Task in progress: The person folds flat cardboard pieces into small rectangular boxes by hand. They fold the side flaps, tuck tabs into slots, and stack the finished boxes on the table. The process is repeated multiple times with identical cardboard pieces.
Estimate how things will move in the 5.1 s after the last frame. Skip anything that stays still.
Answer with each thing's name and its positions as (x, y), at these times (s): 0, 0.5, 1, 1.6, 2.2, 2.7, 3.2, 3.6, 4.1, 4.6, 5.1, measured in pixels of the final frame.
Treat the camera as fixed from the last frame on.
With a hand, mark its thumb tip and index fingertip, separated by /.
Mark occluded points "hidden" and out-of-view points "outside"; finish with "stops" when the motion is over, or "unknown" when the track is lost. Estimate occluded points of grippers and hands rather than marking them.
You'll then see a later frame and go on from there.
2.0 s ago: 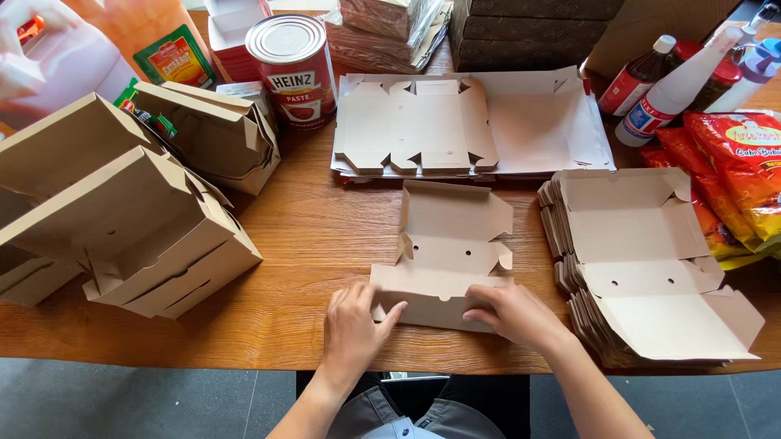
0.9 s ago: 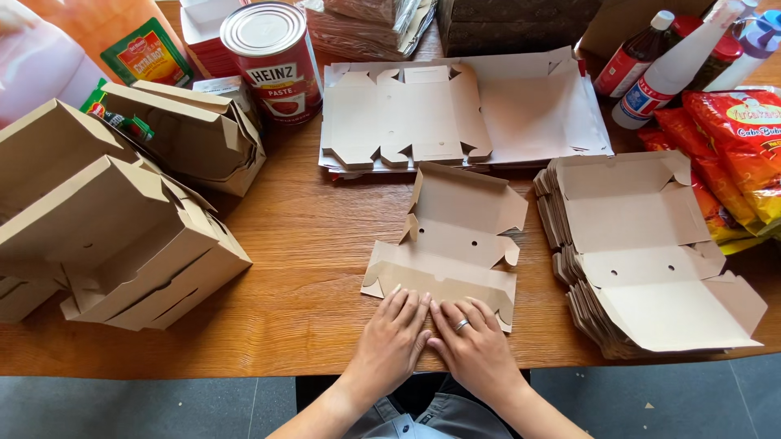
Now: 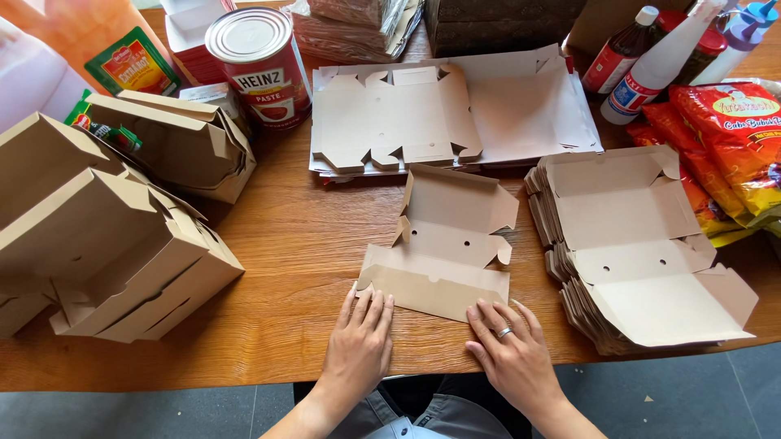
brown cardboard box blank: (443, 248) (451, 249) (460, 271) (454, 273) (452, 274) (453, 273) (441, 283) (444, 279) (443, 281) (443, 279) (427, 279)
left hand: (389, 334)/(392, 296) (416, 318)/(415, 269) (390, 340)/(406, 306) (384, 336)/(376, 316) (383, 365)/(388, 336) (397, 368)/(393, 334) (401, 352)/(392, 346) (401, 325)/(394, 307) (398, 352)/(413, 327) (400, 370)/(399, 328) (411, 360)/(412, 322)
right hand: (467, 343)/(468, 309) (476, 328)/(475, 308) (438, 347)/(425, 350) (398, 330)/(404, 314) (394, 364)/(396, 343) (402, 358)/(399, 339) (442, 343)/(438, 337) (441, 327)/(443, 310) (425, 353)/(419, 332) (434, 350)/(437, 328) (427, 355)/(424, 327)

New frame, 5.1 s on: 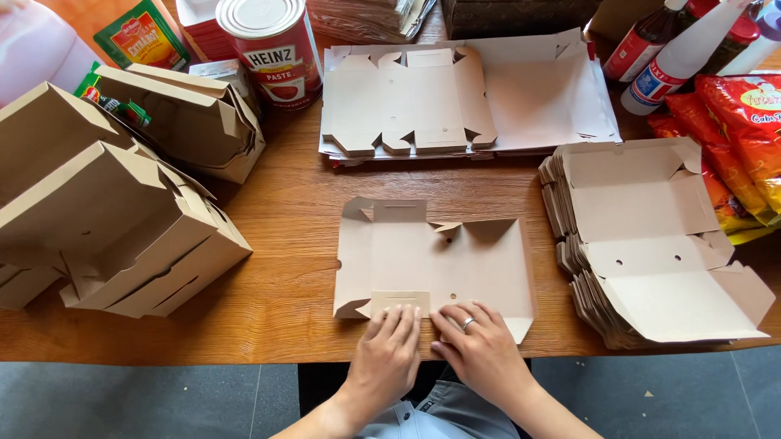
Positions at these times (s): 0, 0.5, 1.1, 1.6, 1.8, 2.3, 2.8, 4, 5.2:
brown cardboard box blank: (436, 267) (415, 269) (415, 269) (415, 269) (415, 267) (415, 265) (398, 268) (385, 271) (391, 271)
left hand: (417, 346)/(419, 309) (424, 322)/(418, 322) (425, 314)/(418, 315) (413, 349)/(425, 318) (416, 349)/(425, 315) (426, 352)/(428, 311) (421, 353)/(422, 317) (438, 347)/(441, 316) (369, 323)/(356, 288)
right hand: (434, 342)/(432, 315) (447, 323)/(447, 321) (446, 311)/(454, 309) (447, 311)/(446, 309) (434, 340)/(435, 317) (438, 339)/(444, 317) (464, 335)/(458, 324) (453, 342)/(450, 318) (457, 309)/(448, 294)

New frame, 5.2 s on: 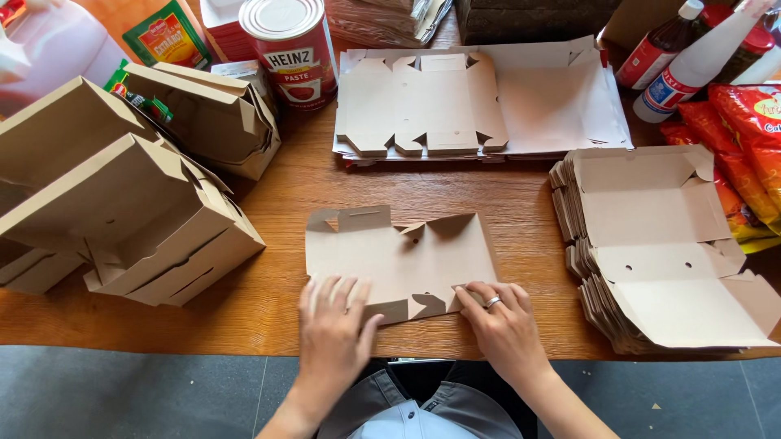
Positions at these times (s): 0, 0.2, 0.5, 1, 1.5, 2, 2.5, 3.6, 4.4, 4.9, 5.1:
brown cardboard box blank: (402, 266) (405, 264) (407, 263) (406, 254) (408, 251) (403, 249) stops
left hand: (379, 316)/(368, 281) (376, 313)/(377, 316) (366, 312)/(378, 304) (387, 307)/(399, 301) (392, 302)/(405, 298) (393, 305)/(413, 301) (389, 307)/(411, 302) (386, 313)/(381, 287) (376, 311)/(386, 305) (383, 321)/(390, 310) (383, 323)/(391, 314)
right hand: (466, 306)/(457, 290) (443, 309)/(440, 287) (444, 299)/(442, 292) (455, 305)/(430, 297) (445, 298)/(434, 294) (441, 297)/(426, 296) (450, 294)/(429, 288) (451, 298)/(435, 299) (441, 296)/(431, 299) stops

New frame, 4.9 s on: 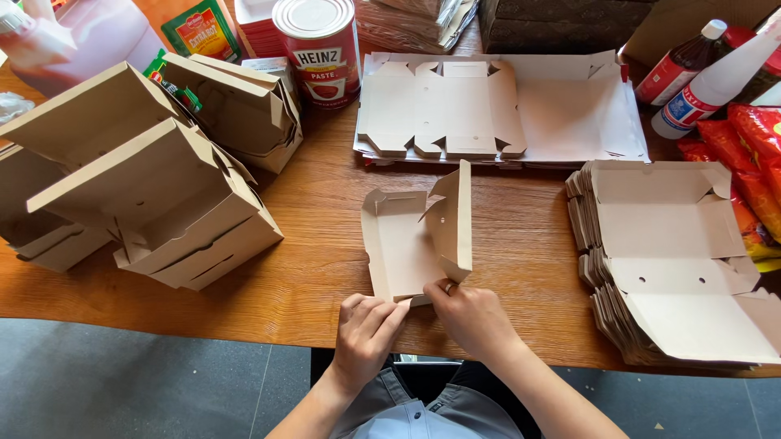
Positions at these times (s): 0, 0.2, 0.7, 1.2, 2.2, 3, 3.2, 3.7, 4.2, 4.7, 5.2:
brown cardboard box blank: (421, 243) (418, 242) (419, 239) (426, 238) (426, 236) (423, 236) (430, 245) (443, 262) (451, 259) (450, 254) (442, 248)
left hand: (400, 314)/(406, 304) (399, 316)/(407, 308) (407, 302)/(413, 295) (398, 292)/(406, 294) (393, 289)/(404, 295) (430, 303)/(428, 293) (385, 267)/(393, 257) (387, 289)/(396, 288) (406, 295)/(421, 262) (416, 292)/(405, 289) (410, 292)/(409, 285)
right hand: (453, 297)/(443, 300) (451, 297)/(441, 302) (449, 302)/(432, 299) (448, 301)/(432, 297) (458, 299)/(441, 294) (460, 302)/(444, 300) (488, 296)/(458, 297) (455, 312)/(447, 290) (451, 318)/(440, 322) (451, 322)/(461, 319) (456, 299)/(460, 301)

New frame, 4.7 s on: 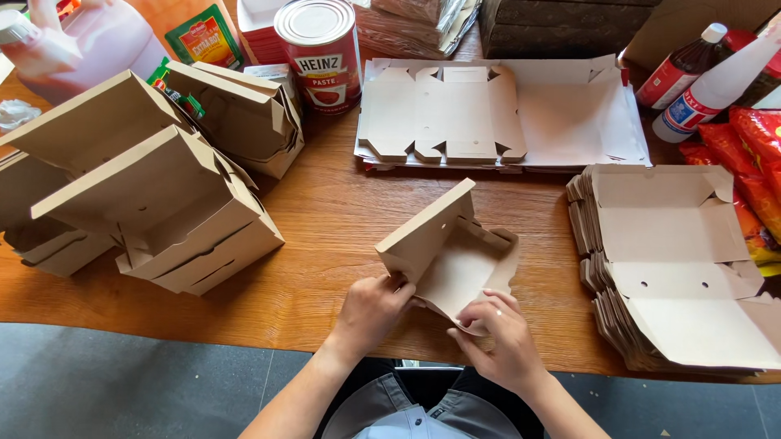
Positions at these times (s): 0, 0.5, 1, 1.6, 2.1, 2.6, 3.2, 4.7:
brown cardboard box blank: (450, 259) (442, 253) (442, 248) (431, 246) (432, 242) (433, 241) (431, 239) (440, 241)
left hand: (416, 296)/(405, 293) (411, 297)/(410, 290) (422, 300)/(421, 281) (420, 285)/(413, 294) (425, 294)/(440, 289) (428, 298)/(440, 295) (431, 299)/(439, 296) (416, 301)/(427, 295)
right hand: (451, 327)/(462, 324) (456, 304)/(460, 306) (445, 308)/(448, 303) (472, 307)/(469, 308) (468, 296)/(459, 299) (469, 294)/(457, 296) (458, 297)/(451, 284) (445, 296)/(444, 295)

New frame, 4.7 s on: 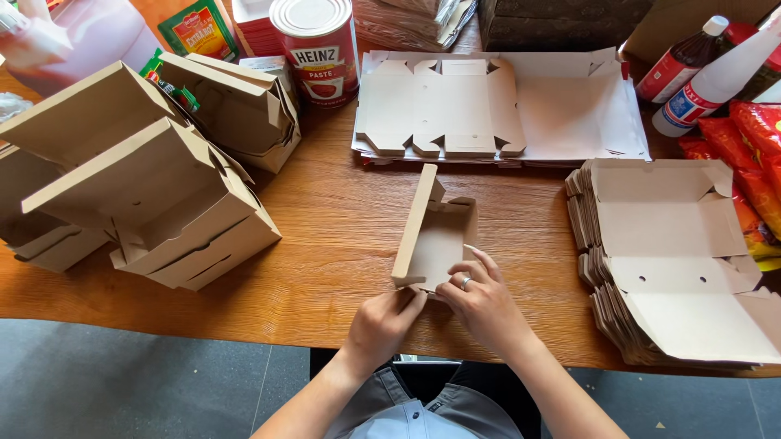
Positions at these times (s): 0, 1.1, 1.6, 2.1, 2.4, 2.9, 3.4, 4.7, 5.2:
brown cardboard box blank: (437, 237) (449, 234) (445, 231) (445, 229) (442, 229) (444, 230) (445, 233) (437, 258) (424, 255)
left hand: (413, 298)/(424, 291) (412, 282)/(425, 285) (402, 282)/(419, 276) (405, 279)/(421, 279) (406, 282)/(421, 279) (406, 279)/(421, 282) (403, 286)/(420, 286) (406, 285)/(356, 239) (378, 240)/(391, 233)
right hand: (443, 292)/(441, 291) (430, 295)/(434, 292) (435, 292)/(440, 287) (432, 290)/(439, 283) (429, 293)/(438, 287) (425, 297)/(435, 287) (430, 296)/(442, 290) (485, 259)/(491, 246) (475, 268)/(472, 264)

